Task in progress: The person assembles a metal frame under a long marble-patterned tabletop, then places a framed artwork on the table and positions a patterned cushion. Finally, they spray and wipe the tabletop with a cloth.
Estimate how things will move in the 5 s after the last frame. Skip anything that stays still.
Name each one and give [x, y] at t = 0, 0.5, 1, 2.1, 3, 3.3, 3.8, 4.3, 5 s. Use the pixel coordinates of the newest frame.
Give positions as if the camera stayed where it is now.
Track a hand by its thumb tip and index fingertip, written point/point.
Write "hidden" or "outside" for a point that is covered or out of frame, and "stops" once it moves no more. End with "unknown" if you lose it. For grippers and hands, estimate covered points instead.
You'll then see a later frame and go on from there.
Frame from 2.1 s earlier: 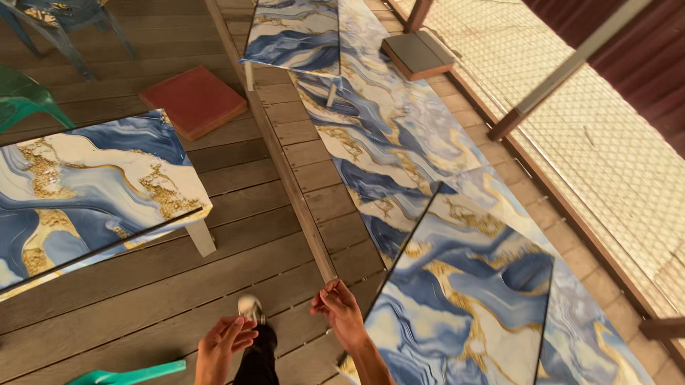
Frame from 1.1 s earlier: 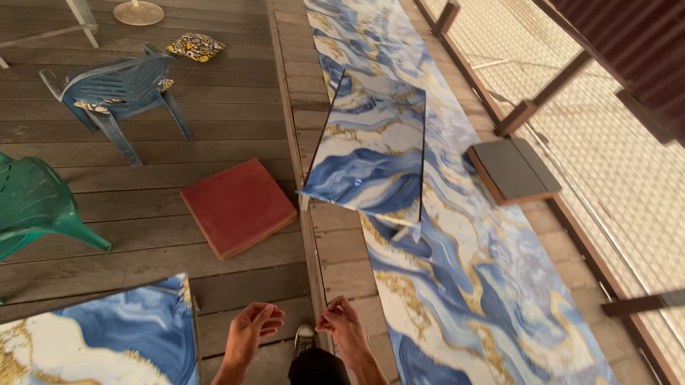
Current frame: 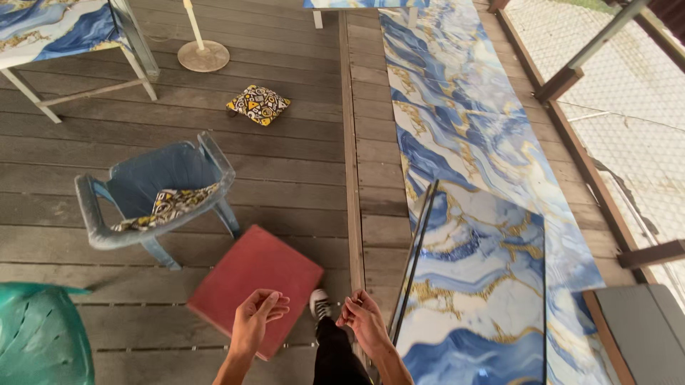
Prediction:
blue marble-patterned low table: [366, 4] [366, 4] [366, 4] [366, 4] [366, 4] [366, 4] [366, 4] [366, 4] [354, 13]
left hand: [272, 293]/[281, 295] [306, 179]/[313, 185] [312, 98]/[317, 105] outside outside outside outside outside [315, 7]/[315, 15]
right hand: [350, 298]/[354, 303] [365, 177]/[369, 181] [347, 88]/[352, 89] outside outside outside outside outside [313, 12]/[314, 18]

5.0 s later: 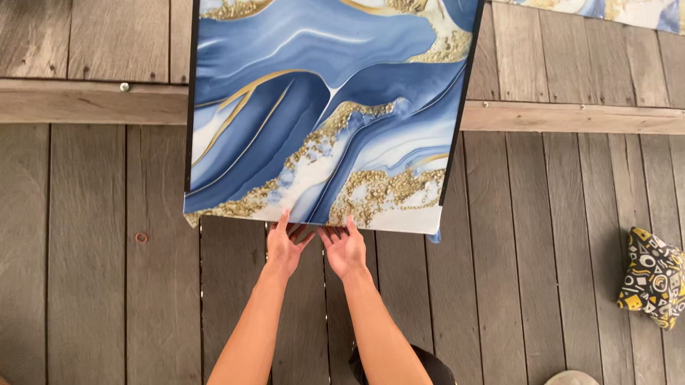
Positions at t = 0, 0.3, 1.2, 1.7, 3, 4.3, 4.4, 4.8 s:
blue marble-patterned low table: [334, 70] [339, 69] outside outside outside outside outside outside
left hand: [287, 212]/[289, 211] [287, 207]/[294, 211] [162, 66]/[186, 94] outside outside outside outside outside
right hand: [353, 214]/[337, 212] [353, 213]/[342, 209] [268, 66]/[244, 70] outside outside outside outside outside

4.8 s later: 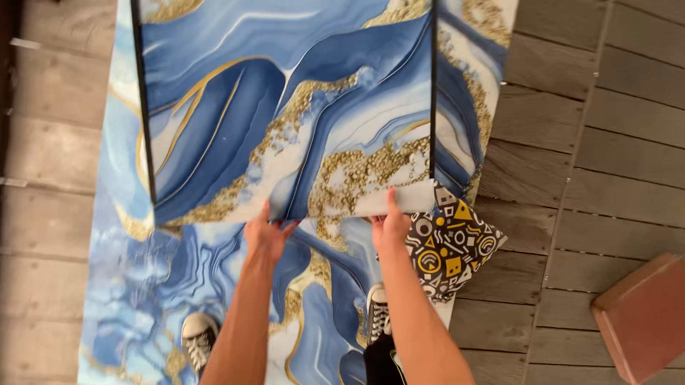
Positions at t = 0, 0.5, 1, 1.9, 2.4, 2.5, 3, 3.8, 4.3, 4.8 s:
blue marble-patterned low table: [287, 75] [313, 105] [326, 116] [322, 147] [317, 153] [314, 154] [324, 160] [317, 185] [291, 216] [291, 216]
left hand: [268, 198]/[275, 193] [255, 243]/[265, 241] [271, 278]/[274, 274] [277, 274]/[284, 272] [272, 270]/[286, 266] [272, 271]/[287, 263] [277, 272]/[287, 266] [264, 337]/[273, 330] [306, 380]/[311, 371] outside
right hand: [391, 193]/[392, 192] [378, 264]/[379, 258] [391, 287]/[386, 283] [345, 282]/[340, 279] [344, 274]/[339, 272] [344, 272]/[336, 274] [347, 276]/[341, 271] [332, 335]/[326, 334] [349, 369]/[345, 365] outside

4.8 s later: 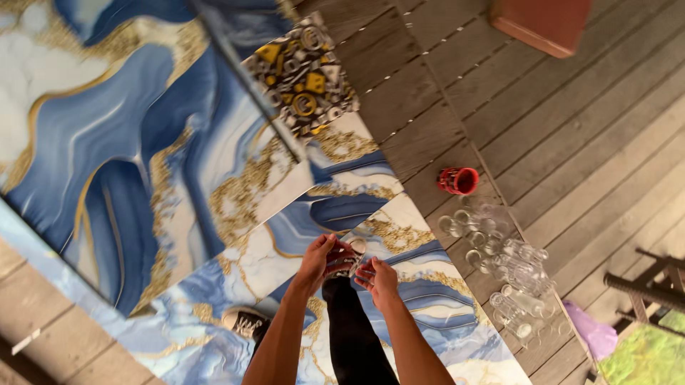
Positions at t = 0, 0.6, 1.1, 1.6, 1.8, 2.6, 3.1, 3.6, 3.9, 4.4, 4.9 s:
black, yellow and white patterned cushion: [302, 80] [302, 80] [302, 80] [302, 80] [302, 80] [287, 83] [302, 55] [307, 56] [320, 53] [320, 46] [320, 46]
small black cord loop: hidden hidden hidden hidden hidden hidden hidden hidden [285, 147] [299, 138] [301, 114]
left hand: [332, 235]/[339, 244] [384, 199]/[389, 208] [321, 99]/[328, 102] [265, 81]/[271, 83] [279, 102]/[280, 111] [300, 130]/[300, 129] [303, 124]/[307, 119] [304, 143]/[304, 148] [297, 149]/[304, 154] [289, 147]/[299, 145] [308, 109]/[316, 113]
right hand: [375, 258]/[369, 263] [417, 217]/[411, 222] [360, 93]/[358, 98] [301, 42]/[304, 44] [307, 52]/[313, 45] [308, 70]/[311, 71] [322, 43]/[322, 42] [322, 42]/[326, 42] [302, 90]/[297, 78] [301, 124]/[293, 113] [319, 93]/[310, 82]

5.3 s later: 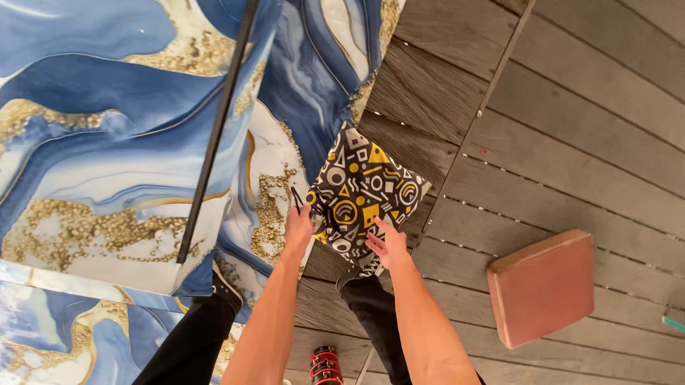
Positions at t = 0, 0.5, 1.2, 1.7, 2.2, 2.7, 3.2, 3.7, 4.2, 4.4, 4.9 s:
black, yellow and white patterned cushion: [364, 195] [368, 160] [139, 22] [101, 31] [29, 89] outside outside stops
small black cord loop: [296, 199] [298, 161] [96, 157] [70, 161] [70, 161] [70, 161] hidden hidden hidden hidden hidden
left hand: [308, 204]/[306, 215] [321, 166]/[305, 174] [117, 144]/[118, 151] [127, 189]/[111, 187] [100, 168]/[118, 172] [89, 240]/[113, 238] [280, 236]/[300, 265] outside outside outside outside
right hand: [379, 222]/[400, 232] [388, 183]/[387, 185] [242, 93]/[260, 69] [207, 135]/[260, 91] [125, 186]/[137, 174] [154, 201]/[158, 195] [435, 250]/[419, 282] outside outside outside outside

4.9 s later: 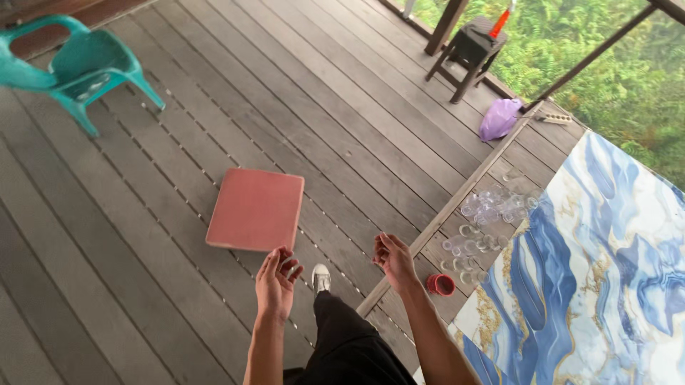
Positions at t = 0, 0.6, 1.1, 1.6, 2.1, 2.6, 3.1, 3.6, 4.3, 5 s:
orange spray bottle: [500, 22] [500, 22] [500, 22] [500, 22] [500, 22] [513, 30] [501, 66] [455, 87] [407, 123] [375, 183]
dark cloth: [474, 43] [474, 43] [474, 43] [474, 43] [474, 43] [477, 58] [479, 66] [461, 102] [408, 150] [376, 211]
left hand: [274, 254]/[283, 251] [351, 155]/[357, 162] [401, 97]/[403, 105] [441, 65]/[443, 70] [477, 47]/[478, 52] [479, 60]/[477, 57] [479, 71]/[477, 71] [478, 103]/[475, 105] [405, 142]/[412, 155] [376, 215]/[374, 221]
right hand: [385, 236]/[378, 243] [401, 167]/[395, 173] [445, 142]/[440, 143] [483, 103]/[479, 105] [499, 56]/[510, 58] [502, 43]/[509, 45] [502, 88]/[503, 92] [459, 117]/[461, 127] [404, 147]/[403, 155] [372, 208]/[366, 217]

